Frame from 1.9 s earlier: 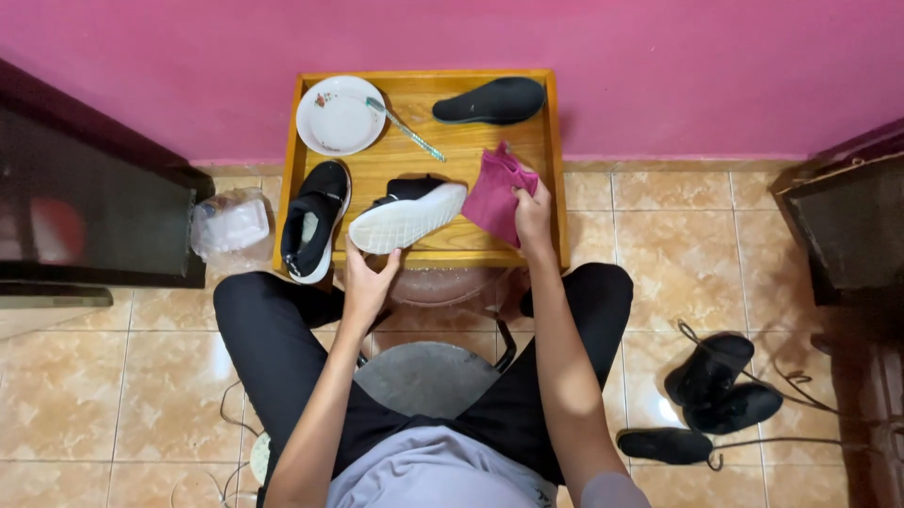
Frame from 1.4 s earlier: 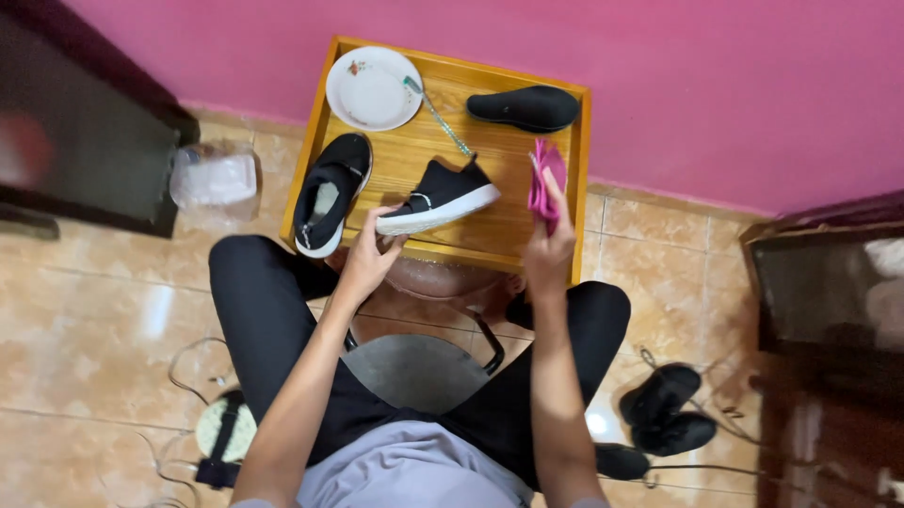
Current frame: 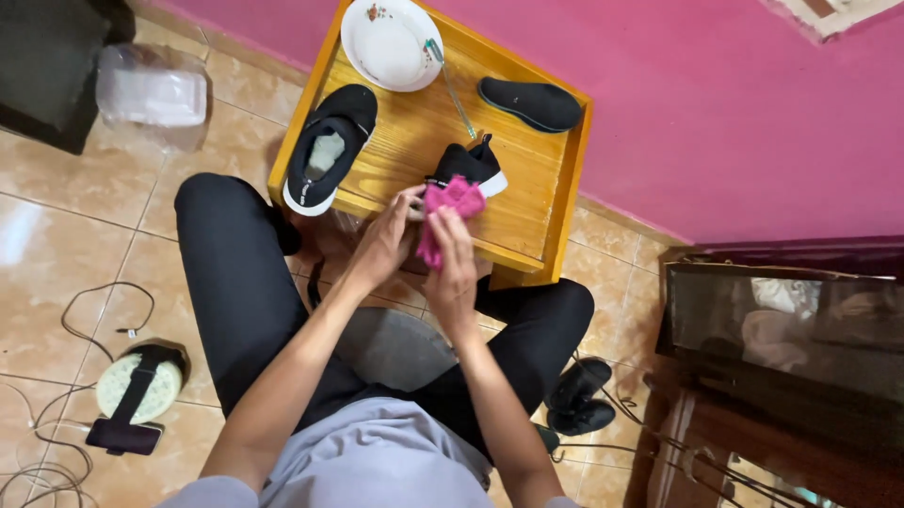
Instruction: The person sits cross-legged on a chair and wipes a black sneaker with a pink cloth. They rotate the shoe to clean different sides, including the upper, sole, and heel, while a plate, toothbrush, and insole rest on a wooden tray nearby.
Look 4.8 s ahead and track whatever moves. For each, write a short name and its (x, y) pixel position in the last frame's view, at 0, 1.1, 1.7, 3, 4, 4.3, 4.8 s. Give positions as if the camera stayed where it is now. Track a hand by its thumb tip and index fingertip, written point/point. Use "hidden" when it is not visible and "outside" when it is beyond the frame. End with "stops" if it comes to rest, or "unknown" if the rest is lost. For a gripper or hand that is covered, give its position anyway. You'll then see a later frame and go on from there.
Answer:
black sneaker with white sole: (460, 175) (453, 183) (449, 183) (449, 173) (428, 166) (419, 155) (415, 157)
pink cloth: (449, 216) (507, 187) (523, 214) (449, 227) (441, 211) (516, 198) (471, 164)
left hand: (417, 229)/(426, 200) (428, 224)/(421, 215) (419, 224)/(418, 210) (422, 224)/(424, 212) (403, 223)/(396, 203) (374, 206)/(374, 180) (409, 196)/(385, 172)
right hand: (440, 246)/(431, 216) (496, 208)/(506, 167) (549, 222)/(554, 212) (435, 241)/(435, 230) (447, 203)/(448, 192) (545, 193)/(558, 188) (446, 183)/(454, 152)

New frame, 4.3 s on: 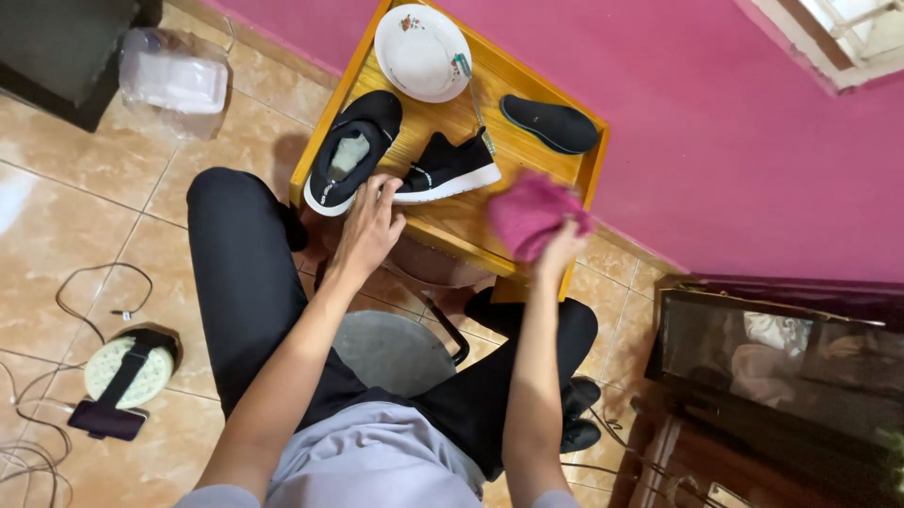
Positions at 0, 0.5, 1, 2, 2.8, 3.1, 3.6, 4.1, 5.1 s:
pink cloth: (535, 216) (496, 180) (469, 203) (500, 177) (497, 192) (475, 202) (499, 189) (474, 211) (432, 222)
left hand: (398, 214)/(401, 189) (434, 208)/(411, 182) (432, 204)/(414, 190) (429, 216)/(401, 188) (424, 209)/(397, 193) (422, 206)/(394, 192) (419, 204)/(394, 192) (425, 210)/(398, 193) (407, 217)/(411, 192)
right hand: (565, 213)/(577, 209) (470, 197)/(480, 167) (464, 213)/(455, 198) (477, 216)/(489, 180) (499, 229)/(502, 190) (474, 217)/(473, 200) (493, 207)/(502, 173) (464, 245)/(462, 201) (431, 253)/(418, 218)

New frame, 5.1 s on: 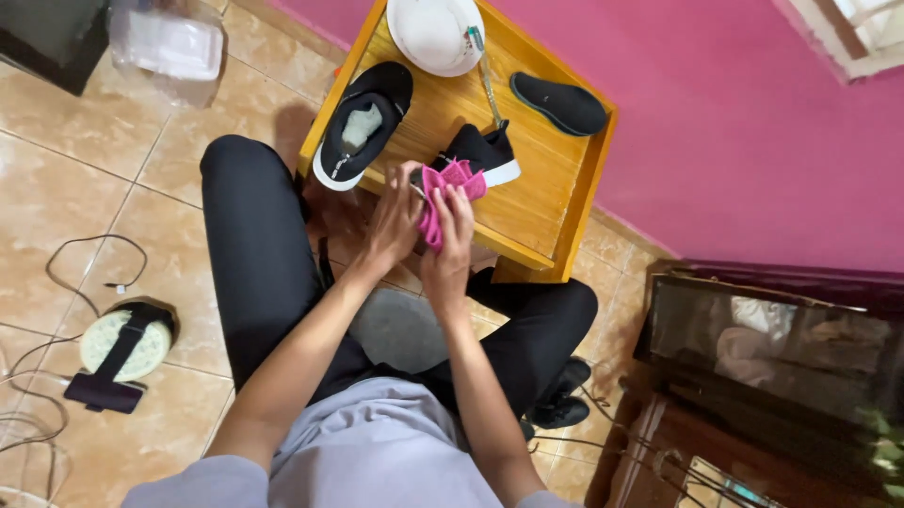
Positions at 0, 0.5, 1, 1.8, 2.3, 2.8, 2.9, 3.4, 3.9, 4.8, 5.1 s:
pink cloth: (448, 196) (479, 203) (577, 201) (526, 166) (499, 181) (504, 187) (502, 196) (532, 151) (520, 155) (536, 150) (531, 170)
left hand: (421, 190)/(426, 165) (427, 180)/(420, 161) (423, 168)/(421, 150) (451, 184)/(426, 142) (449, 181)/(418, 144) (450, 186)/(419, 148) (450, 186)/(419, 150) (449, 187)/(419, 155) (446, 181)/(419, 154) (455, 181)/(436, 146) (455, 179)/(436, 144)
right hand: (444, 228)/(434, 191) (482, 221)/(483, 184) (585, 205)/(598, 189) (517, 191)/(526, 151) (478, 207)/(486, 165) (490, 207)/(491, 170) (497, 220)/(492, 184) (535, 167)/(520, 152) (517, 173)/(523, 139) (530, 163)/(520, 156) (510, 192)/(525, 157)

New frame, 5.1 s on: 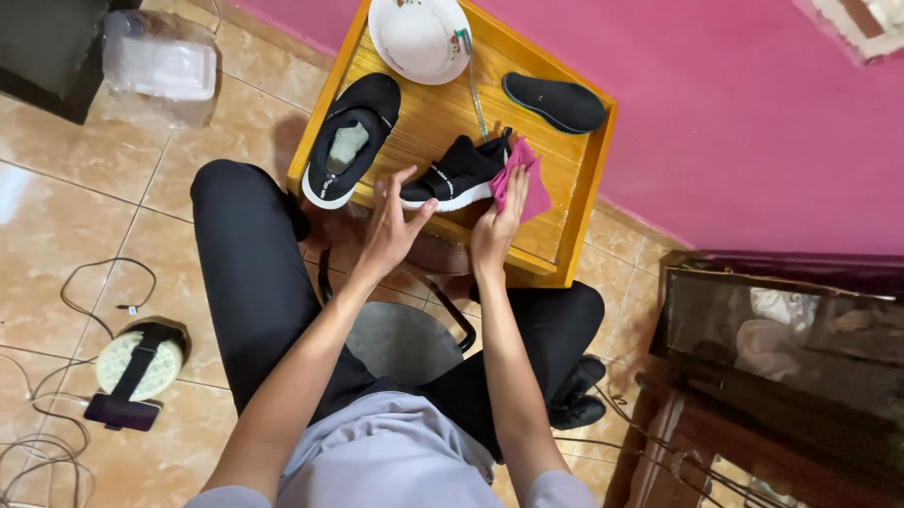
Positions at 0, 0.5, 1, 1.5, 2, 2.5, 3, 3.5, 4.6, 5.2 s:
pink cloth: (521, 179) (490, 204) (465, 218) (583, 181) (490, 202) (492, 199) (572, 195) (519, 183) (496, 220) (515, 186)
right hand: (502, 202)/(514, 166) (467, 235)/(470, 193) (450, 246)/(445, 211) (551, 203)/(571, 160) (467, 230)/(469, 189) (473, 215)/(469, 190) (599, 204)/(595, 181) (506, 198)/(508, 165) (532, 217)/(536, 209) (486, 212)/(492, 173)

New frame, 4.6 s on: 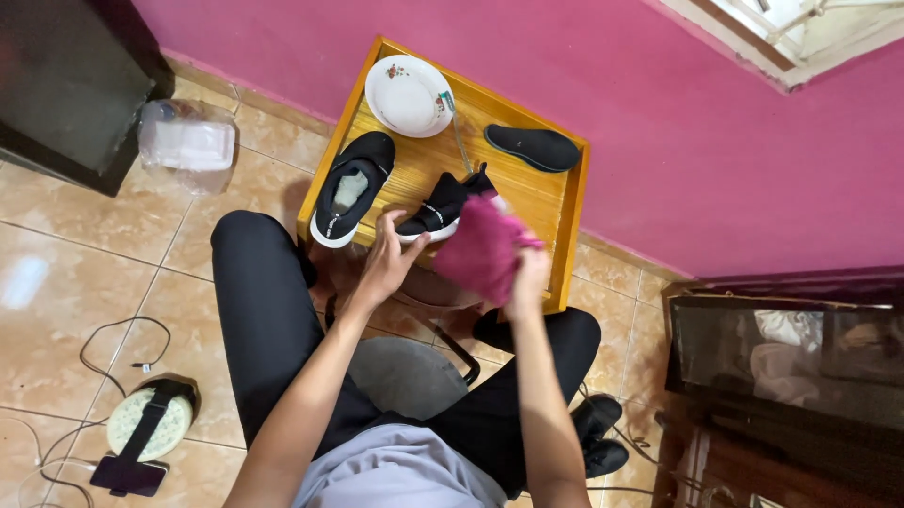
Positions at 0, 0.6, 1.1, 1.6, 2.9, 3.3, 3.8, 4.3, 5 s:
black sneaker with white sole: (445, 206) (452, 206) (458, 205) (457, 210) (459, 206) (469, 215) (460, 216) (461, 217) (468, 214)
pink cloth: (484, 248) (499, 216) (459, 234) (473, 257) (458, 235) (450, 247) (494, 262) (522, 231) (464, 244)
left hand: (429, 233)/(405, 211) (434, 236)/(412, 211) (431, 236)/(412, 209) (432, 235)/(408, 210) (427, 235)/(414, 210) (404, 223)/(402, 205) (415, 218)/(409, 199) (456, 245)/(411, 207) (454, 235)/(409, 204)
right hand: (517, 243)/(520, 236) (475, 242)/(477, 205) (444, 259)/(433, 232) (482, 263)/(478, 244) (435, 262)/(431, 234) (426, 273)/(422, 244) (529, 229)/(528, 218) (496, 246)/(506, 211) (469, 260)/(461, 245)

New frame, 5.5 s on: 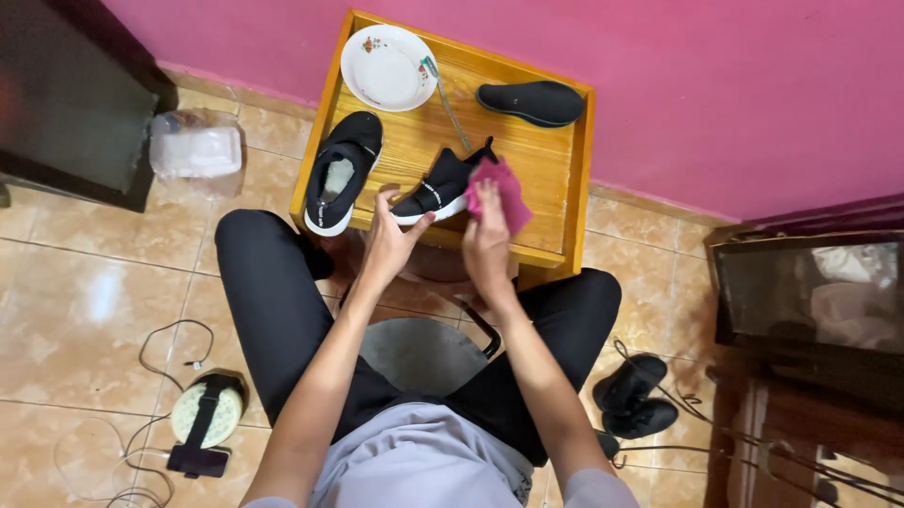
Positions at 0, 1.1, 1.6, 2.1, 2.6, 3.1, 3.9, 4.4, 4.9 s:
pink cloth: (497, 195) (449, 210) (511, 191) (437, 219) (453, 218) (451, 221) (434, 227) (526, 185) (505, 177)
left hand: (438, 209)/(398, 188) (425, 213)/(392, 192) (419, 211)/(390, 193) (417, 208)/(397, 196) (420, 216)/(401, 200) (421, 212)/(406, 196) (412, 238)/(404, 219) stops
right hand: (479, 222)/(478, 184) (440, 242)/(434, 211) (518, 198)/(511, 176) (428, 237)/(422, 218) (434, 237)/(431, 211) (433, 237)/(428, 216) (405, 242)/(398, 222) (524, 202)/(521, 187) (486, 195)/(480, 181)

